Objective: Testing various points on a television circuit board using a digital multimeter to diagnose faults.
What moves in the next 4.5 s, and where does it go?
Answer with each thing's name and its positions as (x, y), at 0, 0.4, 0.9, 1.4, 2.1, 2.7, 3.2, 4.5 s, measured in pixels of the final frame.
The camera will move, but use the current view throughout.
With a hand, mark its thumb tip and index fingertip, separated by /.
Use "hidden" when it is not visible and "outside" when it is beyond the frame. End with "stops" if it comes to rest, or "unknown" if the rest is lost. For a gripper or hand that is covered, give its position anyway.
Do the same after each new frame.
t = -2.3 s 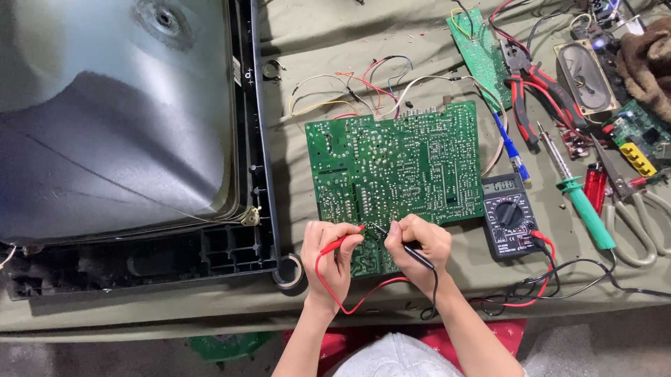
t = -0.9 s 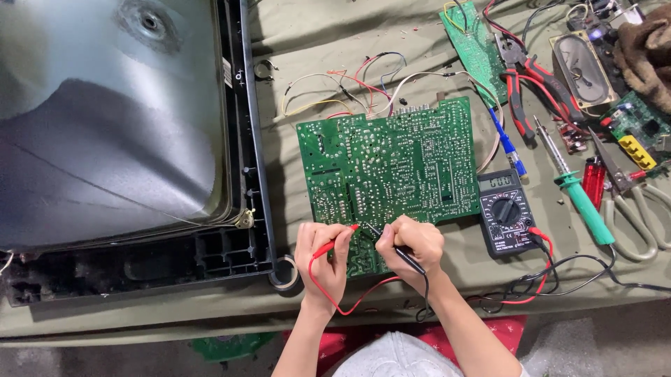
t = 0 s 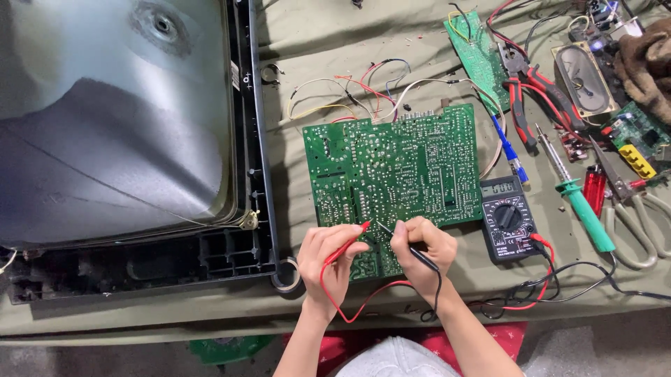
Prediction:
red multimeter probe: (347, 243) (344, 241) (333, 242) (334, 241) (334, 241) (336, 241) (341, 247) (343, 246)
left hand: (368, 244)/(362, 230) (353, 243)/(354, 235) (342, 236)/(344, 237) (346, 233)/(347, 236) (349, 232)/(348, 237) (352, 233)/(350, 236) (359, 236)/(353, 240) (359, 235)/(353, 239)
right hand: (400, 219)/(411, 250) (400, 226)/(415, 251) (381, 229)/(397, 256) (383, 226)/(399, 254) (385, 228)/(405, 259) stops

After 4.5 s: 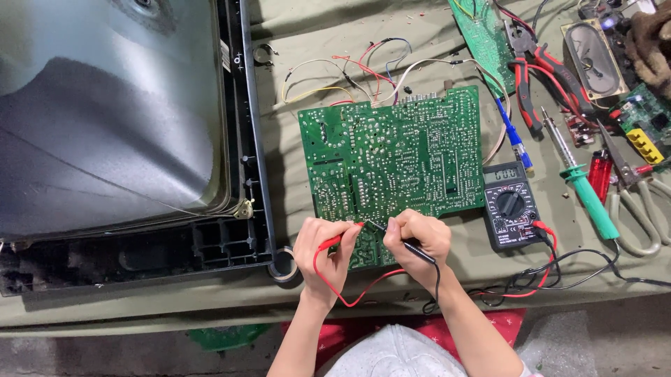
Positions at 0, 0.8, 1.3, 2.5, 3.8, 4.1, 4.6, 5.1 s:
red multimeter probe: (341, 237) (322, 231) (311, 230) (314, 231) (320, 231) (319, 233) (322, 228) (323, 228)
black multimeter probe: (404, 244) (409, 240) (387, 228) (384, 225) stops
left hand: (357, 225)/(351, 229) (330, 235)/(332, 225) (316, 224)/(322, 222) (323, 224)/(326, 225) (330, 224)/(330, 224) (328, 228)/(330, 225) (331, 223)/(333, 220) (331, 222)/(333, 220)
right hand: (389, 217)/(407, 247) (391, 213)/(405, 241) (373, 198)/(382, 232) (369, 197)/(383, 230) (368, 197)/(383, 230) (371, 195)/(380, 225) (365, 196)/(375, 222) (365, 196)/(375, 222)

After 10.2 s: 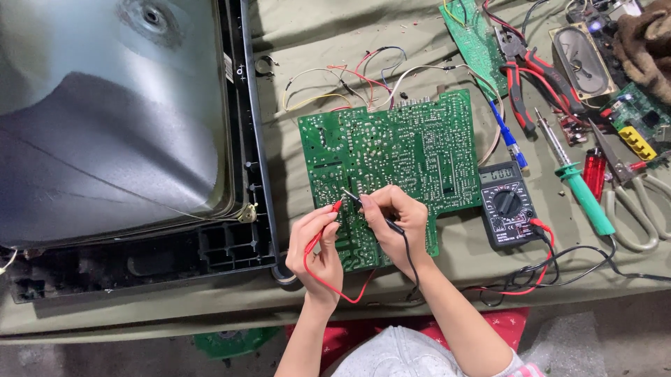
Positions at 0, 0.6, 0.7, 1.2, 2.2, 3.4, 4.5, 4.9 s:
red multimeter probe: (325, 226) (333, 227) (335, 226) (341, 224) (345, 224) stops
black multimeter probe: (380, 215) (401, 223) (400, 229) (394, 229) stops
left hand: (335, 221)/(336, 215) (347, 225)/(346, 217) (350, 225)/(348, 216) (357, 221)/(356, 212) (362, 219)/(360, 213) (360, 215)/(360, 213) stops
right hand: (364, 196)/(366, 214) (382, 206)/(397, 212) (380, 211)/(394, 220) (377, 216)/(387, 225) stops

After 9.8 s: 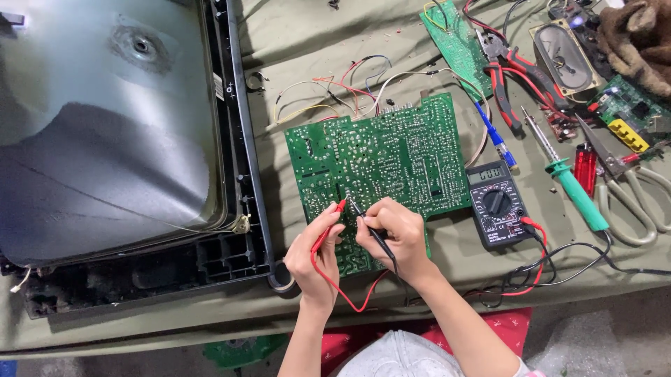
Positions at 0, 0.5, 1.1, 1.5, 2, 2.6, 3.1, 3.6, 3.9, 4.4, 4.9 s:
red multimeter probe: (330, 224) (330, 224) (332, 226) (334, 225) (334, 225) (335, 224) (336, 225) (336, 226) (337, 228) (340, 229) (344, 229)
black multimeter probe: (375, 234) (374, 233) (378, 231) (382, 229) (381, 230) (380, 229) (381, 230) (380, 230) (386, 228) stops
left hand: (341, 223)/(341, 215) (341, 222)/(340, 216) (344, 224)/(345, 216) (344, 224)/(345, 213) (343, 223)/(344, 212) (344, 223)/(346, 212) (346, 223)/(348, 214) (345, 223)/(347, 214) (347, 226)/(349, 217) (352, 227)/(351, 219) (354, 225)/(355, 216)
right hand: (359, 217)/(370, 231) (359, 216)/(369, 232) (363, 213)/(372, 223) (369, 210)/(376, 221) (367, 209)/(373, 221) (368, 209)/(374, 221) (368, 209)/(374, 221) (368, 209)/(374, 223) (373, 206)/(380, 220) (379, 213)/(388, 226) (376, 206)/(382, 220)

